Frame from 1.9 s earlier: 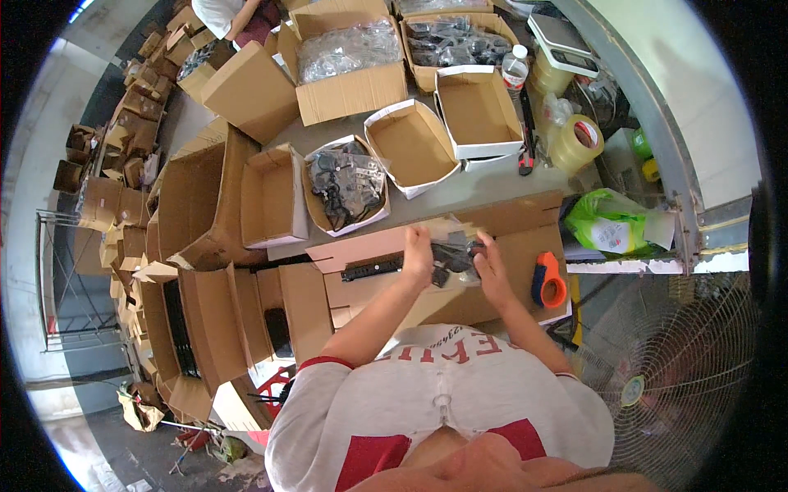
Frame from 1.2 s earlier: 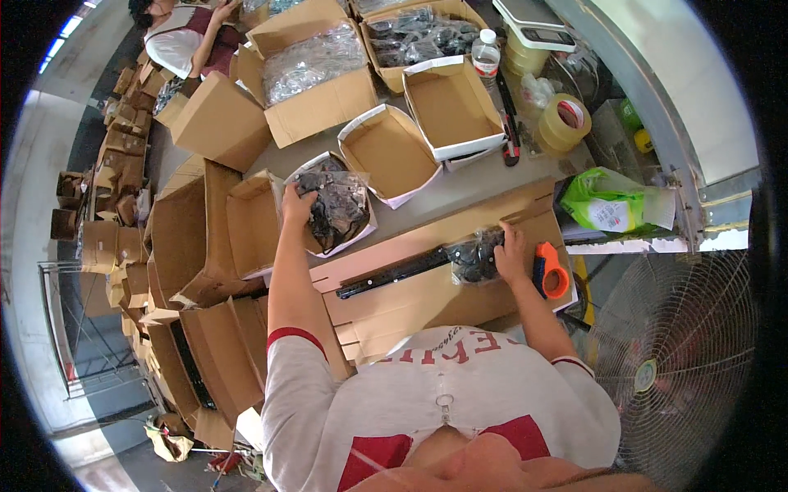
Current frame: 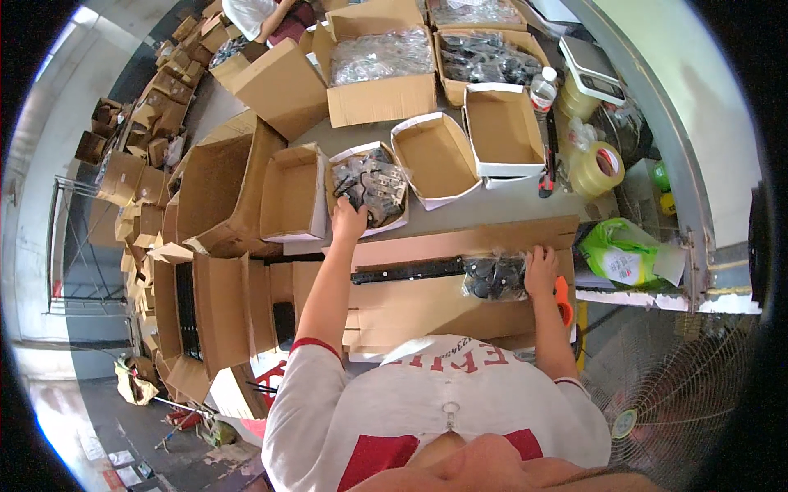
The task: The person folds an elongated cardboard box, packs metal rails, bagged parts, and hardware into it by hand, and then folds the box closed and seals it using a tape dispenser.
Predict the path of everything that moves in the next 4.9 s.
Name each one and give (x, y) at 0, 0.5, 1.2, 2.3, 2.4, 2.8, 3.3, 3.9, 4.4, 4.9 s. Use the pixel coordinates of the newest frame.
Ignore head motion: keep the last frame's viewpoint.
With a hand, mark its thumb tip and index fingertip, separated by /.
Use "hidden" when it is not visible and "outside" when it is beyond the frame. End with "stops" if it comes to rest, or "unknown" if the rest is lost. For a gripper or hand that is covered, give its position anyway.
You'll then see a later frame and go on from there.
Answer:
black metal hooks: (353, 193) (348, 198) (412, 276) (421, 320) (421, 322) (412, 320) (432, 313) (415, 310) (425, 308) (426, 306)
left hand: (362, 202)/(346, 194) (358, 204)/(344, 206) (427, 275)/(425, 266) (432, 314)/(423, 311) (432, 318)/(423, 317) (431, 310)/(417, 313) (411, 299)/(418, 289) (416, 301)/(428, 298) (424, 304)/(425, 305) (423, 303)/(419, 303)
right hand: (527, 257)/(535, 249) (520, 254)/(531, 246) (428, 289)/(423, 292) (442, 327)/(437, 317) (442, 329)/(436, 322) (435, 329)/(437, 329) (438, 341)/(439, 344) (423, 331)/(426, 319) (432, 320)/(449, 306) (433, 305)/(435, 307)

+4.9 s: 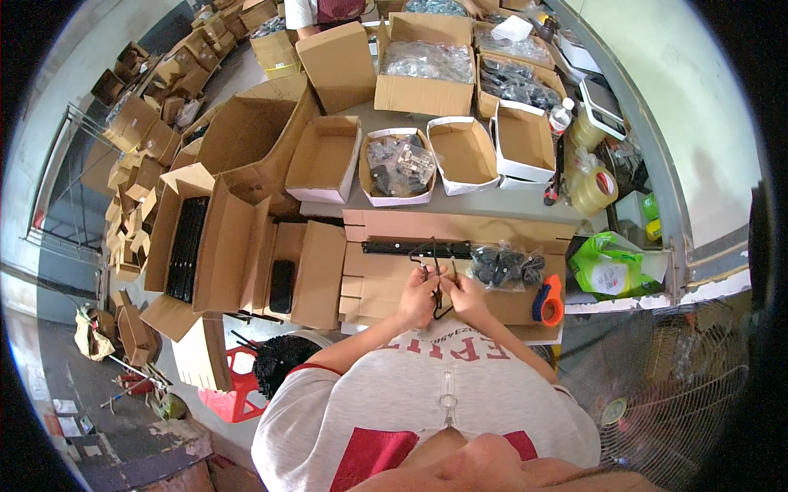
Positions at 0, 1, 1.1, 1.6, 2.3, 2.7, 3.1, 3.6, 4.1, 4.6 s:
orange and blue tape dispenser: (549, 303) (549, 303) (549, 303) (549, 303) (549, 303) (549, 303) (549, 303) (549, 303) (547, 294) (610, 177)
black metal hooks: (437, 277) (439, 272) (445, 276) (492, 251) (510, 253) stops
single black metal hook: hidden hidden hidden (383, 191) (378, 196) (384, 195) (404, 182) (487, 245) (507, 255) (507, 255)
left hand: (435, 273)/(432, 272) (433, 267)/(447, 275) (438, 269)/(446, 278) (405, 200)/(387, 207) (382, 209)/(381, 208) (379, 206)/(378, 206) (392, 184)/(391, 184) (476, 255)/(484, 248) (501, 273)/(511, 259) (421, 318)/(444, 301)
right hand: (443, 278)/(443, 283) (436, 287)/(434, 281) (440, 288)/(440, 291) (501, 278)/(501, 274) (513, 275)/(510, 272) (521, 270)/(521, 267) (511, 285)/(511, 283) (517, 273)/(516, 271) (536, 305)/(550, 288) (608, 200)/(606, 190)

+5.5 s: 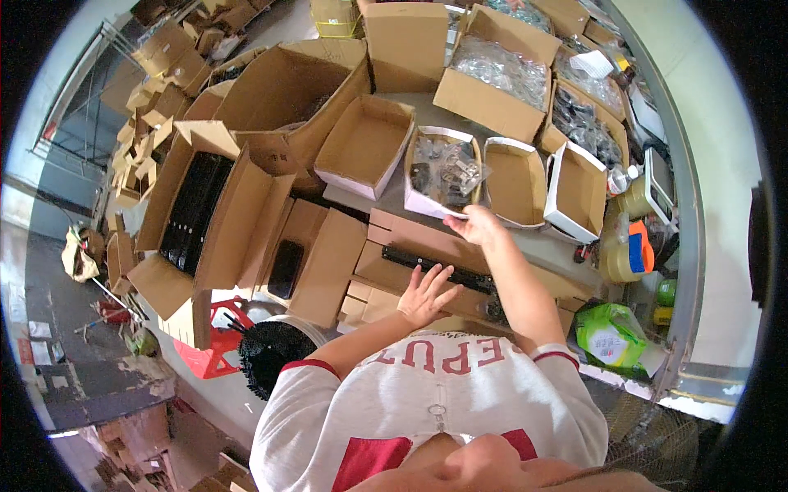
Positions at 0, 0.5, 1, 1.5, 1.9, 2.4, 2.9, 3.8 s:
long cardboard box: (456, 285) (456, 291) (459, 303) (459, 304) (462, 299) stops
white cardboard tray: (443, 173) (450, 246) (493, 253) (471, 249) (489, 207) (445, 180) stops
clear bags of small hardware: (445, 171) (429, 257) (425, 277) (425, 277) (425, 277) (429, 286) (425, 279) (448, 283)
left hand: (445, 315)/(460, 285) (446, 309)/(464, 291) (441, 324)/(454, 298) (429, 321)/(442, 286) (420, 318)/(419, 266) (402, 275)/(405, 254) (460, 304)/(464, 298) (437, 332)/(447, 316)
right hand: (461, 211)/(451, 210) (493, 283)/(502, 263) (545, 282)/(556, 257) (527, 272)/(536, 252) (533, 253)/(550, 235) (447, 310)/(450, 306) (454, 328)/(449, 322) (495, 291)/(500, 282)

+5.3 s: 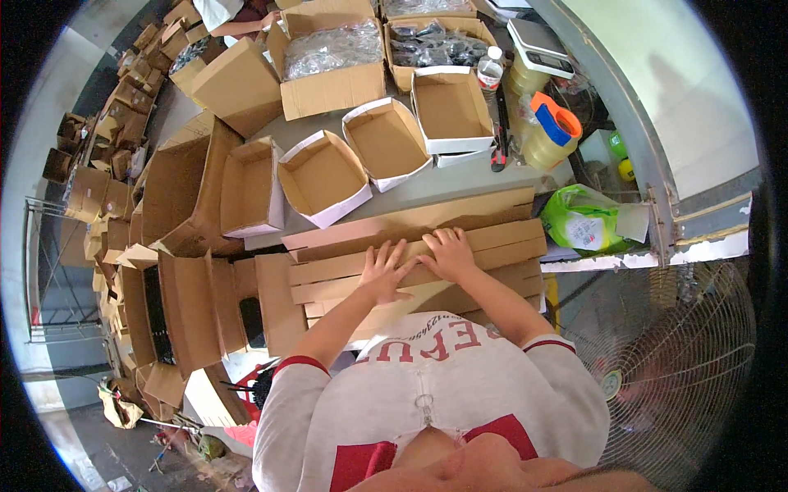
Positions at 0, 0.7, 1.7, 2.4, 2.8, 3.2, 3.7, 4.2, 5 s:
orange and blue tape dispenser: (555, 119) (556, 116) (487, 233) (489, 311) (479, 320) (372, 255) (379, 253) (384, 323) (431, 265)
long cardboard box: (416, 260) (418, 257) (405, 260) (419, 261) (398, 264) (354, 276) (347, 280) (345, 277) (390, 267)
left hand: (409, 285)/(413, 252) (464, 280)/(473, 253) (470, 279)/(477, 255) (483, 268)/(489, 235) (447, 274)/(463, 243) (360, 293)/(366, 270) (366, 293)/(369, 268) (363, 295)/(365, 264) (335, 299)/(315, 276)
right hand: (423, 259)/(429, 238) (553, 146)/(556, 132) (485, 221)/(487, 222) (492, 300)/(492, 288) (483, 311)/(484, 296) (360, 236)/(370, 234) (365, 235)/(374, 236) (380, 308)/(386, 309) (352, 454)/(314, 444)

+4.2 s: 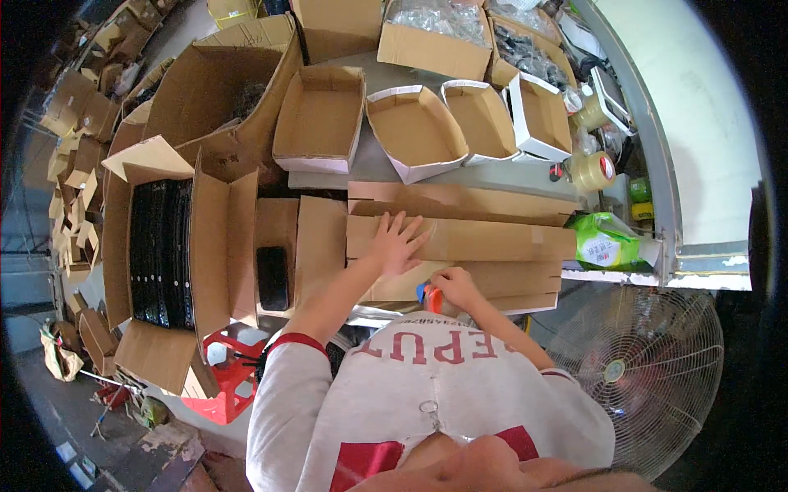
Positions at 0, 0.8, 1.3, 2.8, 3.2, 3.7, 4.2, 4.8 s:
orange and blue tape dispenser: (432, 296) (492, 247) (492, 247) (492, 247) (492, 247) (500, 242) (399, 231) (421, 238)
long cardboard box: (459, 240) (522, 239) (522, 239) (435, 243) (433, 239) (441, 235) (440, 241) (446, 233)
left hand: (417, 264)/(427, 232) (374, 263)/(364, 234) (385, 280)/(352, 270) (383, 242)/(359, 249) (380, 235)/(370, 238) (382, 232)/(357, 224) (346, 231)/(367, 225) (363, 228)/(369, 234)
right hand: (435, 280)/(436, 282) (652, 360)/(623, 373) (662, 347)/(646, 371) (371, 228)/(369, 223) (357, 221)/(363, 219) (488, 245)/(488, 225) (419, 244)/(408, 220) (443, 247)/(417, 227)

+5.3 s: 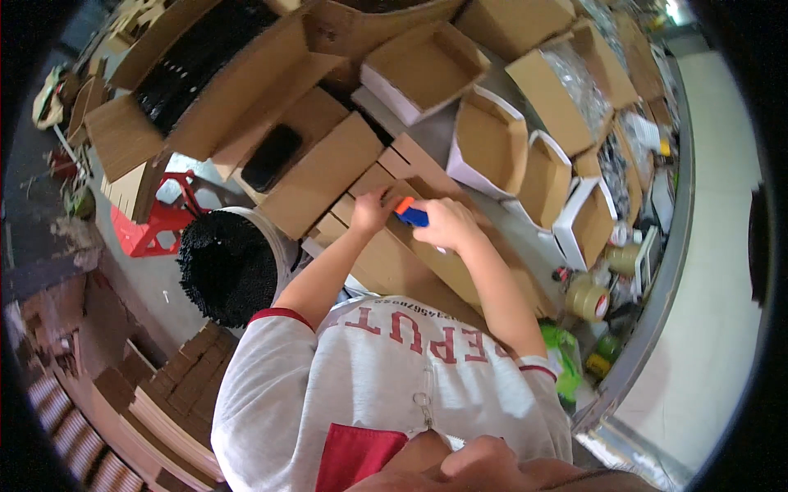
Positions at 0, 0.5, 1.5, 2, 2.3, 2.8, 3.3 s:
orange and blue tape dispenser: (416, 215) (488, 296) (441, 311) (441, 311) (440, 311) (511, 345) (489, 328)
long cardboard box: (443, 252) (472, 273) (517, 310) (511, 308) (519, 312) (510, 305) (521, 314)
left hand: (395, 199)/(384, 191) (423, 256)/(442, 217) (478, 329)/(493, 319) (481, 324)/(487, 308) (475, 329)/(474, 324) (488, 321)/(474, 317) (473, 339)/(482, 327)
right hand: (426, 235)/(417, 209) (490, 318)/(486, 288) (457, 322)/(471, 330) (474, 328)/(483, 329) (453, 324)/(458, 314) (521, 350)/(523, 348) (503, 323)/(504, 329)

